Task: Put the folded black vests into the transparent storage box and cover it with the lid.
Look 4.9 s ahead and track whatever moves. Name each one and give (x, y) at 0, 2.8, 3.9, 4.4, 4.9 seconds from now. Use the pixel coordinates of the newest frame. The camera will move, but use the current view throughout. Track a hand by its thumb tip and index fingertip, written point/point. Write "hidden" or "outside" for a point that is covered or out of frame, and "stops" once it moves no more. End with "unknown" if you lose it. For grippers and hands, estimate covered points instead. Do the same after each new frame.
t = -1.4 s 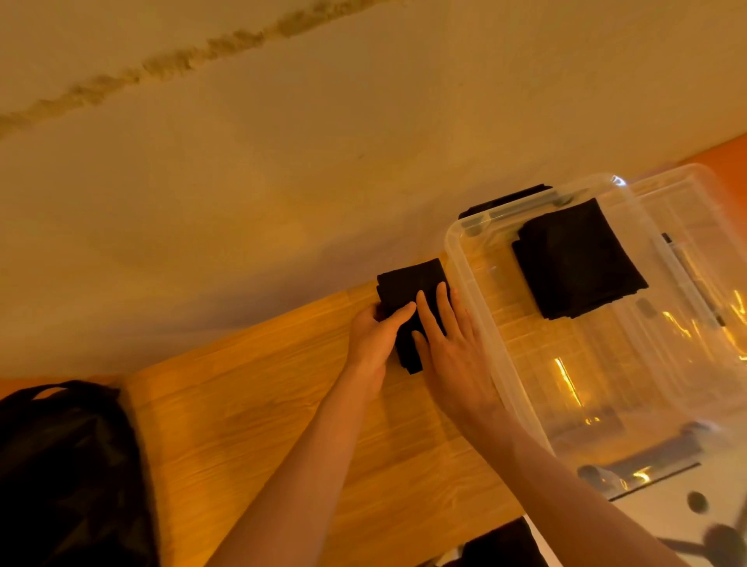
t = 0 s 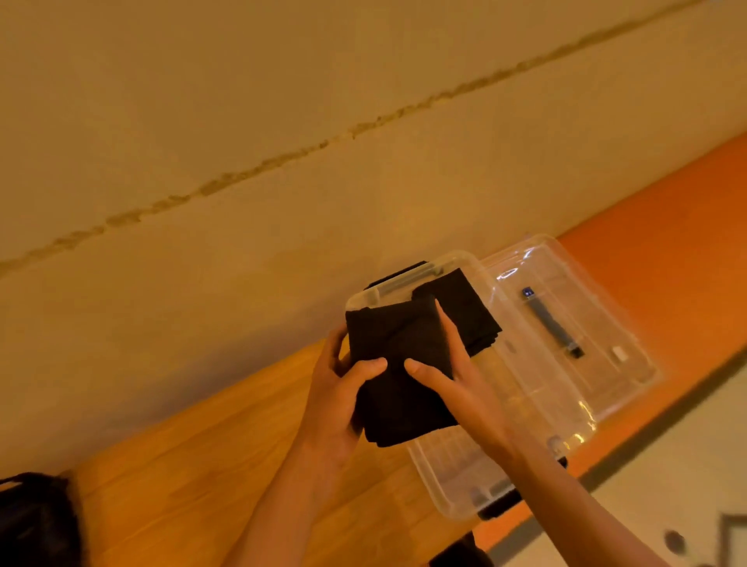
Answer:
folded black vest: (400, 371) (496, 398) (502, 392) stops
transparent lid with black handle: (556, 325) (556, 325) (556, 325) (534, 329) (559, 321)
left hand: (392, 362)/(367, 317) (435, 362)/(436, 349) (602, 301)/(574, 283) (619, 341)/(571, 318) (634, 329)/(594, 310)
right hand: (402, 362)/(431, 298) (482, 390)/(479, 344) (606, 336)/(620, 312) (626, 328)/(634, 322) (669, 318)/(661, 329)

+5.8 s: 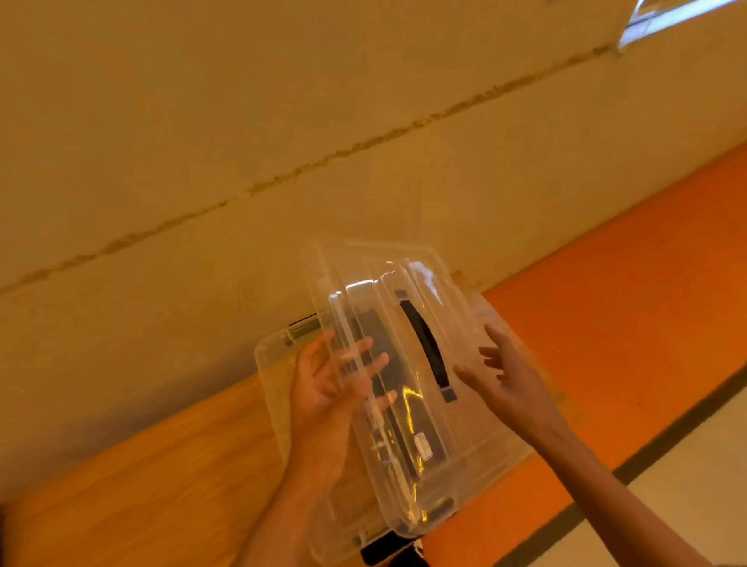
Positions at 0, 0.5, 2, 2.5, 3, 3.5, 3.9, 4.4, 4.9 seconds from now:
transparent lid with black handle: (414, 368) (359, 417) (358, 410) (354, 414) stops
left hand: (374, 367)/(340, 333) (297, 456)/(264, 427) (334, 416)/(316, 402) (331, 354)/(306, 321) (351, 319)/(325, 311) (338, 312)/(322, 303) (336, 313)/(321, 302) (349, 334)/(319, 303) (372, 429)/(344, 378)
right hand: (455, 361)/(486, 324) (421, 385)/(418, 375) (401, 380)/(404, 348) (441, 448)/(407, 389) (425, 451)/(397, 400) (420, 444)/(398, 399) (421, 442)/(399, 398) (422, 443)/(398, 399) (396, 441)/(394, 407)

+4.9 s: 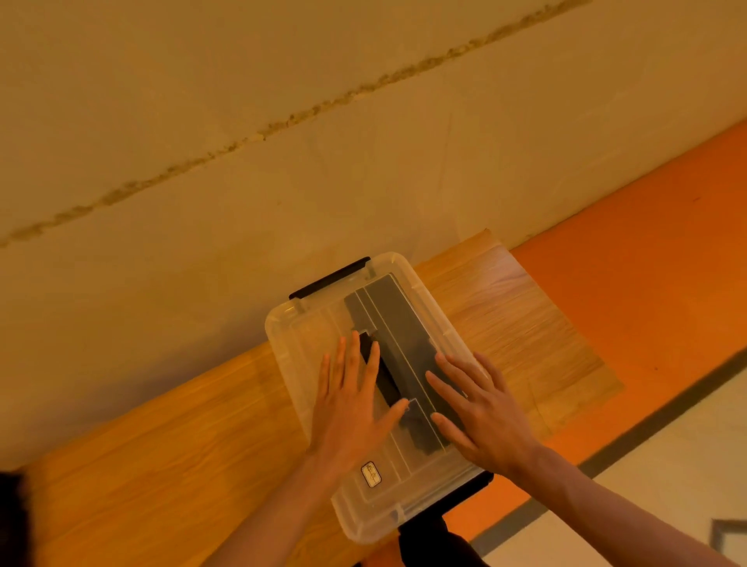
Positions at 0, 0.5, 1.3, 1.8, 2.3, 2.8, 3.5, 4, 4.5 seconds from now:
transparent lid with black handle: (381, 383) (381, 383) (381, 383) (381, 383) (380, 382) (370, 369) (377, 332) (353, 341) (336, 351)
transparent storage box: (381, 393) (381, 393) (381, 393) (381, 393) (379, 392) (369, 378) (378, 344) (354, 351) (338, 361)
left hand: (405, 396)/(372, 342) (408, 434)/(386, 369) (409, 436)/(393, 375) (409, 437)/(392, 377) (372, 329)/(353, 279) (339, 330)/(309, 285) (352, 393)/(316, 347) (334, 404)/(290, 359) (317, 416)/(274, 373)
right hand: (432, 409)/(427, 374) (461, 509)/(414, 445) (453, 497)/(427, 454) (439, 499)/(418, 450) (440, 451)/(482, 400) (453, 384)/(480, 335) (413, 323)/(433, 278) (382, 329)/(398, 281) (364, 338)/(379, 288)

